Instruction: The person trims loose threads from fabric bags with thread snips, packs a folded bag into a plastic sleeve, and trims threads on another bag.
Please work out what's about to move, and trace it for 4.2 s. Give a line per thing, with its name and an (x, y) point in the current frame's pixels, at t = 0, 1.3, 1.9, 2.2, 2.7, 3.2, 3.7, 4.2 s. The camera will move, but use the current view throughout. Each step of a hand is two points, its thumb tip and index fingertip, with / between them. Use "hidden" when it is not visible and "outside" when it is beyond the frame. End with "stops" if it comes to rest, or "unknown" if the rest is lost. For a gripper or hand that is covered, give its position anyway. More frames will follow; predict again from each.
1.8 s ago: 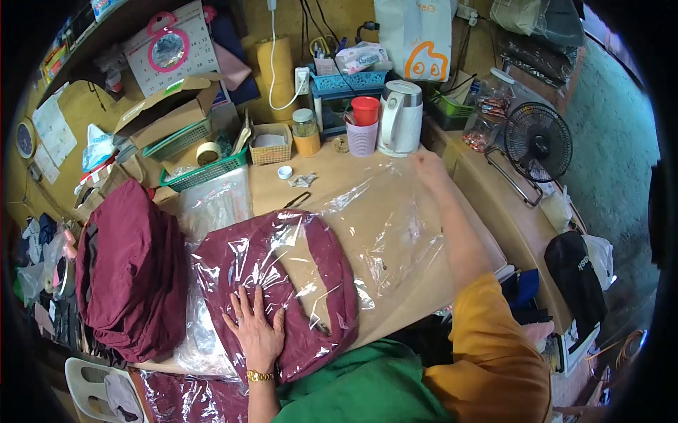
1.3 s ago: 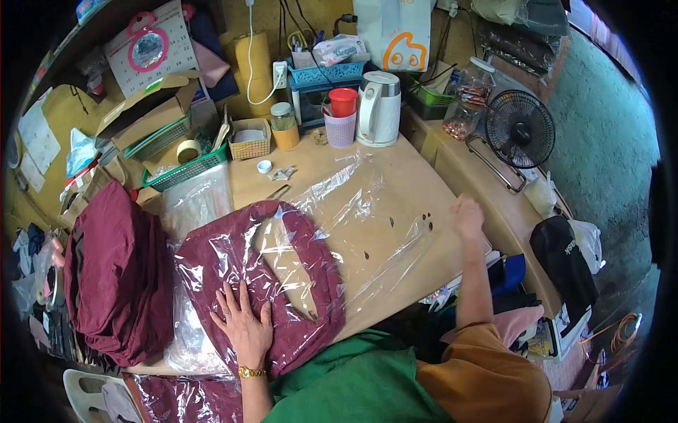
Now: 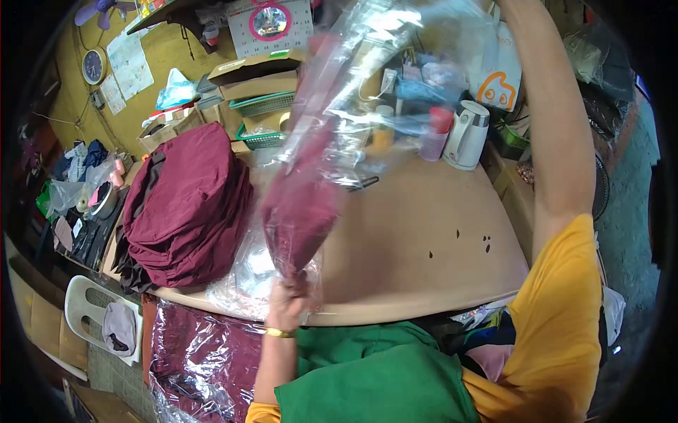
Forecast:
maroon fabric shoulder bag: (305, 190) (318, 252) stops
clear plastic sleeve: (334, 132) (348, 235) (342, 227) (350, 225) (366, 231) (375, 225) (339, 248) (336, 249)
left hand: (287, 254)/(296, 248) (274, 202)/(267, 197) (227, 175)/(221, 173) (237, 183)/(229, 181) (250, 187)/(238, 197) (205, 155)/(213, 165) (387, 236)/(372, 188) (382, 268)/(388, 267)
right hand: outside (465, 212)/(463, 203) (464, 186)/(462, 190) (475, 213)/(485, 203) (489, 199)/(484, 203) (485, 186)/(483, 184) (377, 219)/(380, 220) (388, 223)/(385, 213)

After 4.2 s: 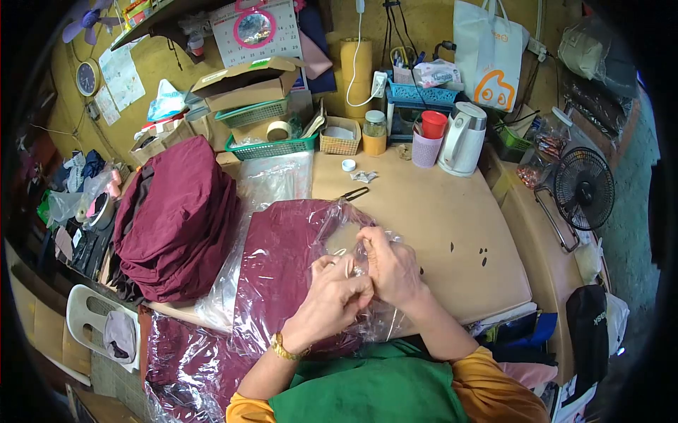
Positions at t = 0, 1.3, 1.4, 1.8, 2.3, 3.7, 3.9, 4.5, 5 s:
maroon fabric shoulder bag: (290, 271) (290, 271) (290, 271) (290, 271) (290, 271) (290, 271) (290, 271) (305, 270) (303, 270)
clear plastic sleeve: (309, 275) (309, 277) (308, 278) (307, 276) (309, 276) (315, 276) (316, 276) (344, 277) (353, 278)
left hand: (359, 295)/(364, 295) (368, 283)/(357, 259) (369, 281)/(356, 252) (359, 279)/(356, 270) (366, 287)/(365, 278) (375, 288)/(375, 277) (373, 285)/(366, 283) (329, 282)/(308, 259) (328, 281)/(306, 259)
right hand: (366, 246)/(363, 236) (352, 286)/(348, 282) (356, 281)/(347, 276) (367, 265)/(363, 262) (367, 280)/(371, 278) (380, 275)/(374, 282) (377, 286)/(370, 285) (414, 288)/(420, 279) (467, 264)/(468, 255)

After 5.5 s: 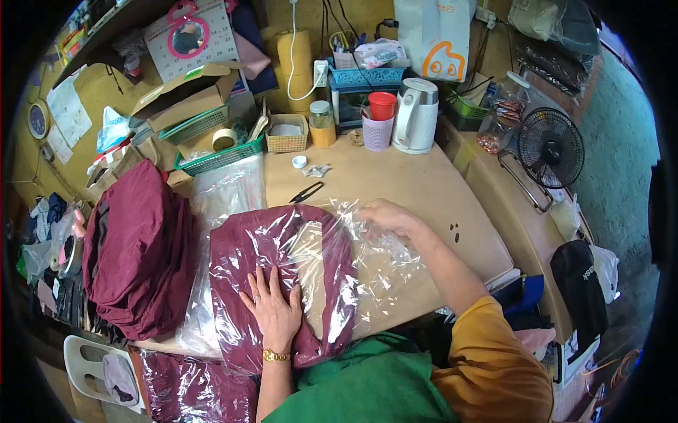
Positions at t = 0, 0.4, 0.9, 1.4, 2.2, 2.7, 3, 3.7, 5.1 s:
maroon fabric shoulder bag: (269, 281) (267, 285) (263, 291) (331, 235) (378, 246) (377, 245) (377, 244) (374, 246) outside
clear plastic sleeve: (316, 279) (320, 271) (315, 274) (261, 183) (328, 257) (313, 271) (310, 270) (319, 271) outside
right hand: (356, 221)/(358, 228) (407, 179)/(400, 172) (414, 226)/(413, 223) (409, 261)/(381, 246) (379, 208)/(384, 203) unknown

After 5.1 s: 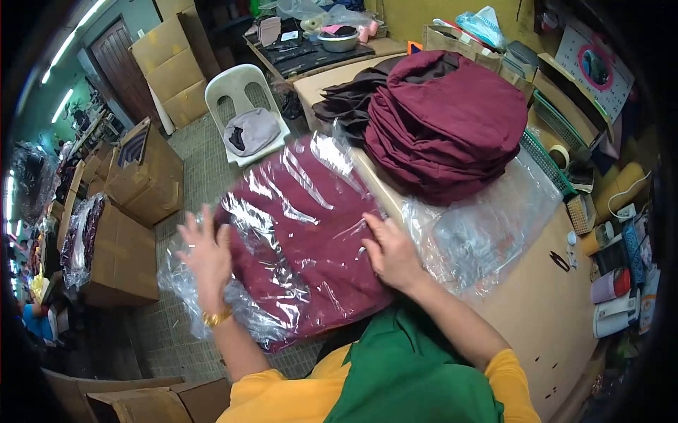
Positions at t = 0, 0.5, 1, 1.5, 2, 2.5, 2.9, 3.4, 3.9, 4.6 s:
maroon fabric shoulder bag: (302, 243) (319, 234) (404, 245) (404, 245) (404, 245) (314, 247) (334, 248) stops
clear plastic sleeve: (281, 252) (291, 249) (292, 248) (292, 248) (292, 248) (286, 256) (327, 260) stops
black thread snips: (559, 261) (559, 261) (554, 258) (559, 284) (521, 303) (533, 322) (530, 340) (554, 297) (549, 317) (547, 280)
maroon bag with dark lining: (453, 106) (453, 106) (453, 106) (464, 98) (499, 263) (497, 283) (501, 294) (518, 312) (514, 313) (529, 328)
left hand: (224, 227)/(205, 207) (247, 221)/(226, 204) (305, 180)/(295, 151) (483, 92)/(473, 88) (445, 264)/(440, 229) (311, 271)/(287, 238) (471, 237)/(454, 208) (499, 225)/(487, 192) (515, 212)/(510, 205) (513, 225)/(516, 221)
right hand: (367, 242)/(368, 216) (357, 235)/(358, 215) (559, 258)/(563, 251) (565, 281)/(562, 282) (521, 302)/(526, 287) (527, 324)/(533, 306) (529, 337)/(534, 325) (544, 312)/(562, 296) (548, 324)/(553, 317) (542, 275)/(543, 283)

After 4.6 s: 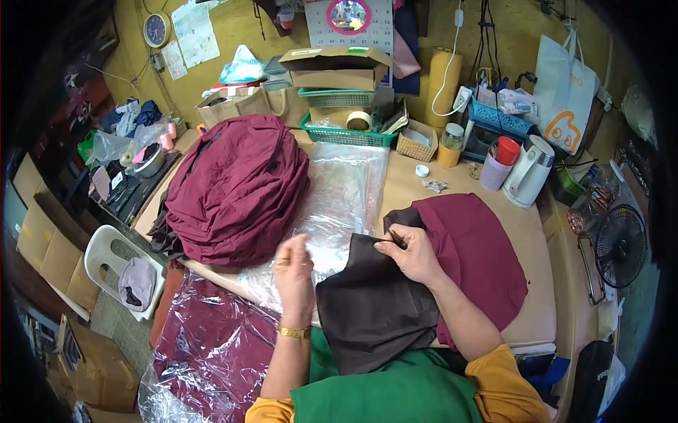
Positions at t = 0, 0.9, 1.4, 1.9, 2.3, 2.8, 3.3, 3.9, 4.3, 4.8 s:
black thread snips: (397, 239) (380, 260) (376, 247) (400, 248) (409, 247) (403, 242) (395, 252) (441, 212) (475, 163) (406, 232)
maroon bag with dark lining: (429, 280) (443, 282) (445, 285) (439, 288) (438, 289) (436, 288) (438, 290) (427, 283) (429, 271) (425, 275)
left hand: (301, 240)/(305, 233) (346, 243)/(352, 254) (361, 254)/(365, 262) (372, 253)/(366, 236) (350, 243)/(347, 251) (347, 250)/(353, 262) (356, 256)/(360, 270) (359, 249)/(347, 260) (317, 254)/(313, 272) (353, 245)/(341, 262)
right hand: (373, 248)/(384, 251) (386, 269)/(384, 245) (382, 257)/(388, 244) (381, 251)/(393, 255) (387, 248)/(396, 252) (395, 244)/(404, 233) (386, 255)/(393, 241) (426, 204)/(424, 214) (459, 156)/(455, 164) (391, 235)/(394, 227)

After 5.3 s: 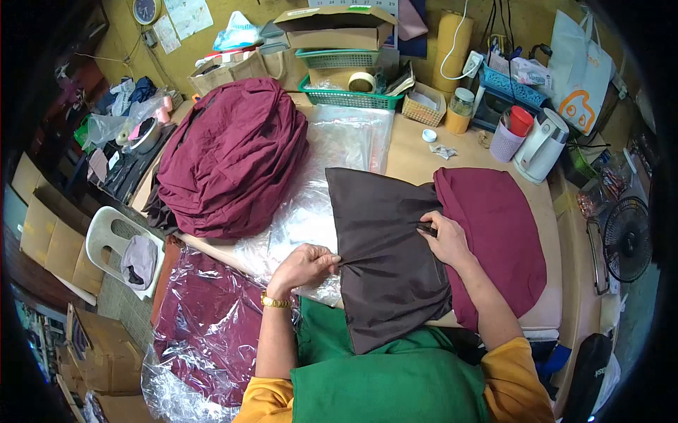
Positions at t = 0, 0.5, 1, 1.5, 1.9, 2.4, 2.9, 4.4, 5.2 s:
black thread snips: (426, 227) (357, 238) (404, 223) (373, 242) (352, 246) (352, 249) (352, 248) (415, 190) (407, 231)
maroon bag with dark lining: (436, 254) (431, 249) (446, 250) (446, 252) (441, 252) (439, 251) (437, 252) (466, 244) (471, 245)
left hand: (340, 256)/(333, 271) (318, 239)/(320, 256) (355, 250)/(350, 255) (344, 245)/(345, 262) (344, 245)/(344, 261) (339, 241)/(341, 259) (332, 240)/(334, 259) (362, 227)/(353, 215) (387, 268)/(370, 273)
right hand: (420, 233)/(426, 220) (358, 245)/(355, 230) (393, 228)/(402, 212) (372, 249)/(371, 232) (357, 247)/(356, 235) (356, 253)/(357, 239) (354, 254)/(357, 239) (410, 190)/(417, 185) (404, 232)/(409, 227)

